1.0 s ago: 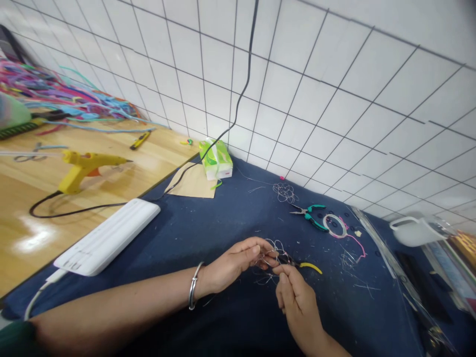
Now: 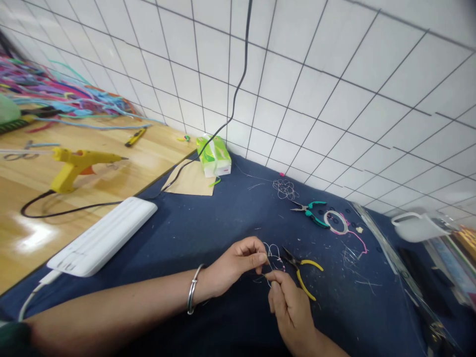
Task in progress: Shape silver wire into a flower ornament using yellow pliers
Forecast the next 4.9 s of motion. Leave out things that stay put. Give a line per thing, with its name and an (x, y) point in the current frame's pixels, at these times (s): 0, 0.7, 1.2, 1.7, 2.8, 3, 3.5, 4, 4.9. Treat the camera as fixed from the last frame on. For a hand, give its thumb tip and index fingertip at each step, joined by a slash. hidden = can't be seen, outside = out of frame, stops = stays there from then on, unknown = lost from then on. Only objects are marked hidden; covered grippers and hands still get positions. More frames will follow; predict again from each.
silver wire flower: (271, 262) (267, 257) (263, 253) (265, 254) (264, 260) (265, 260) (265, 261) (266, 264) (264, 260)
right hand: (275, 288)/(266, 280) (266, 283)/(259, 274) (263, 279)/(257, 269) (266, 279)/(261, 275) (266, 295)/(256, 293) (262, 293)/(255, 295) (266, 292)/(265, 308) (268, 293)/(267, 304) (287, 297)/(281, 286)

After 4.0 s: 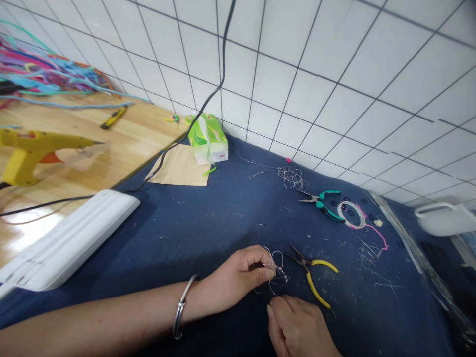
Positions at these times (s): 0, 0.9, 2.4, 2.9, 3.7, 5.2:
silver wire flower: (273, 273) (271, 271) (272, 277) (272, 276) (273, 280) (270, 289)
yellow-handled pliers: (312, 269) (312, 269) (302, 297) (302, 296) (299, 307) (294, 303)
left hand: (274, 271)/(275, 277) (272, 268)/(273, 275) (270, 273)/(275, 279) (269, 270)/(272, 276) (275, 277)/(274, 285) (275, 291)/(273, 299)
right hand: (276, 309)/(274, 321) (301, 317)/(292, 299) (306, 308)/(304, 311) (302, 306)/(298, 302) (301, 295)/(294, 315) (296, 310)/(287, 321)

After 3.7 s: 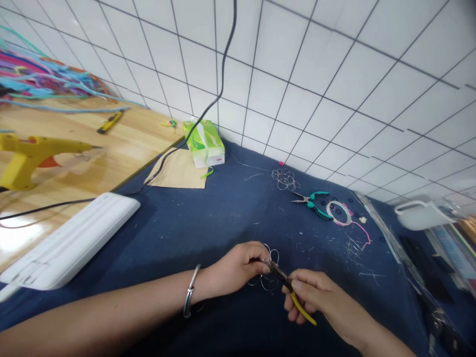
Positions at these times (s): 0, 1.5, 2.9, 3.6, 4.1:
yellow-handled pliers: (292, 291) (287, 289) (286, 299) (292, 298) (314, 284)
left hand: (270, 267)/(270, 273) (270, 278)/(269, 285) (273, 275)/(276, 282) (271, 269)/(270, 275) (272, 267)/(272, 272)
right hand: (293, 279)/(287, 297) (289, 292)/(282, 303) (287, 290)/(277, 301) (295, 307)/(289, 315) (301, 295)/(302, 278)

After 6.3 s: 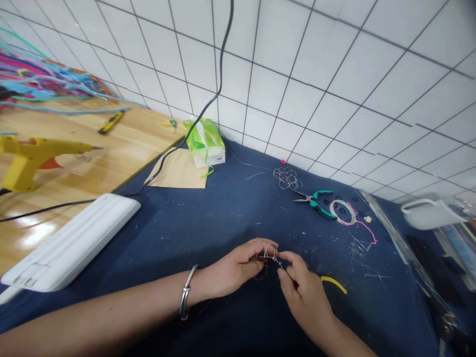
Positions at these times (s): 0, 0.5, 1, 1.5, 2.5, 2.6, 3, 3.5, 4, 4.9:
silver wire flower: (269, 261) (269, 260) (275, 261) (275, 258) (276, 255) (276, 255) (277, 254) (276, 254) (276, 255) (276, 259)
left hand: (263, 264)/(280, 257) (266, 268)/(279, 249) (257, 273)/(284, 248) (252, 268)/(280, 247) (260, 253)/(272, 236) (260, 254)/(272, 236) (259, 251)/(267, 236) (259, 252)/(268, 237) (258, 252)/(264, 240) (262, 261)/(265, 252)
right hand: (284, 271)/(279, 258) (281, 270)/(277, 274) (287, 265)/(284, 273) (289, 263)/(286, 273) (293, 261)/(290, 270) stops

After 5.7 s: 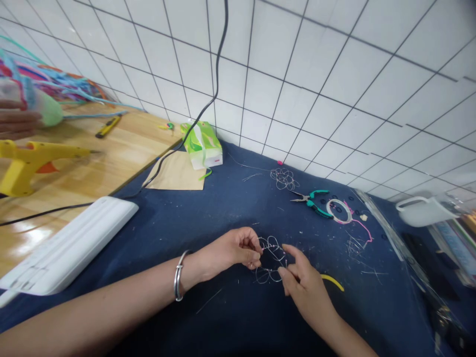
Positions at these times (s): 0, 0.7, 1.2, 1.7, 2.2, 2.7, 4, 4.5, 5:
silver wire flower: (270, 260) (269, 258) (266, 256) (265, 257) (267, 260) (267, 263) (264, 267) (264, 270) (267, 270)
right hand: (282, 268)/(283, 247) (277, 267)/(281, 239) (279, 262)/(269, 248) (275, 249)/(268, 247) (278, 254)/(271, 250) (279, 261)/(272, 253) (278, 259)/(274, 256) (279, 263)/(274, 258) (281, 262)/(276, 257)

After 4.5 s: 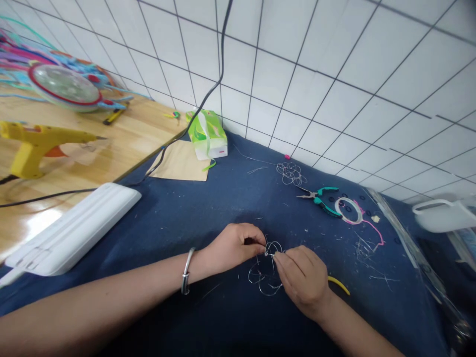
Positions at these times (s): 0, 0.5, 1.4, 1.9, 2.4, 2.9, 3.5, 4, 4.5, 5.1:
silver wire flower: (266, 268) (269, 269) (272, 265) (269, 270) (266, 275) (265, 277) (266, 280) (267, 279) stops
left hand: (264, 248)/(266, 250) (266, 245)/(268, 252) (270, 242)/(271, 249) (270, 247)/(270, 252) (268, 246)/(271, 253) (271, 252)/(273, 255) (270, 257)/(271, 257) (268, 256)/(268, 256) (268, 256)/(270, 259) (262, 267)/(272, 258)
right hand: (282, 262)/(277, 256) (285, 261)/(279, 255) (286, 257)/(283, 255) (285, 262)/(279, 258) (282, 267)/(275, 262) (283, 265)/(276, 262) (283, 268)/(278, 266) (283, 264)/(277, 262) (283, 264)/(278, 263) (283, 262)/(280, 266)

